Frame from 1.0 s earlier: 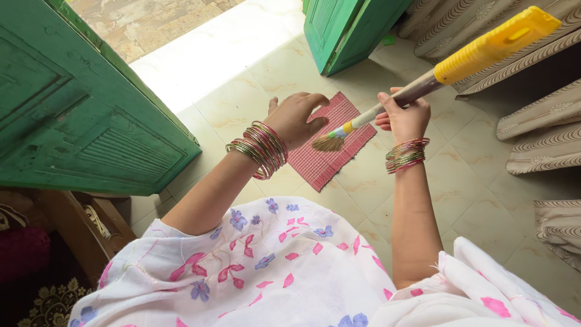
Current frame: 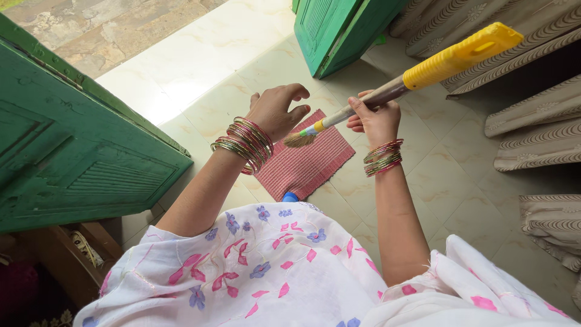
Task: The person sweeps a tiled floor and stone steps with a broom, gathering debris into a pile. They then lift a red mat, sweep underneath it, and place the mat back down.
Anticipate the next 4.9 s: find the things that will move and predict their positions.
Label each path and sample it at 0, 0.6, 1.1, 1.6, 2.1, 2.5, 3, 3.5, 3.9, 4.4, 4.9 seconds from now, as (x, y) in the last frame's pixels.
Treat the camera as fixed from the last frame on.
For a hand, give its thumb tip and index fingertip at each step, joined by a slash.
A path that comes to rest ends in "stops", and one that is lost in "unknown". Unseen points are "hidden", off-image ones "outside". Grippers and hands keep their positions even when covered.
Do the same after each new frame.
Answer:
grass broom with yellow handle: (390, 91) (379, 129) (394, 253) outside outside outside outside outside outside outside outside
left hand: (310, 109)/(307, 99) (423, 153)/(406, 118) (453, 273)/(434, 249) outside outside outside outside outside outside outside outside
right hand: (351, 99)/(359, 96) (349, 144)/(354, 133) (367, 247)/(364, 234) outside outside outside outside outside outside outside outside

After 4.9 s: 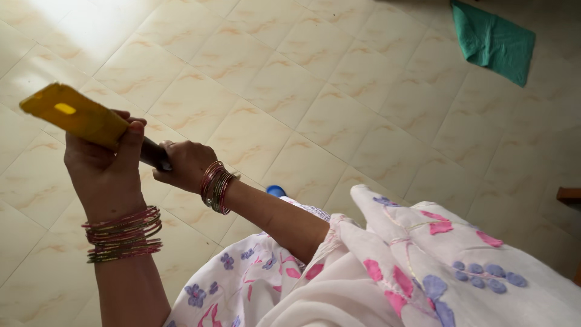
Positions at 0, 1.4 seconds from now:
grass broom with yellow handle: (153, 154) outside
left hand: (139, 128)/(110, 116) outside
right hand: (157, 171)/(167, 158) outside

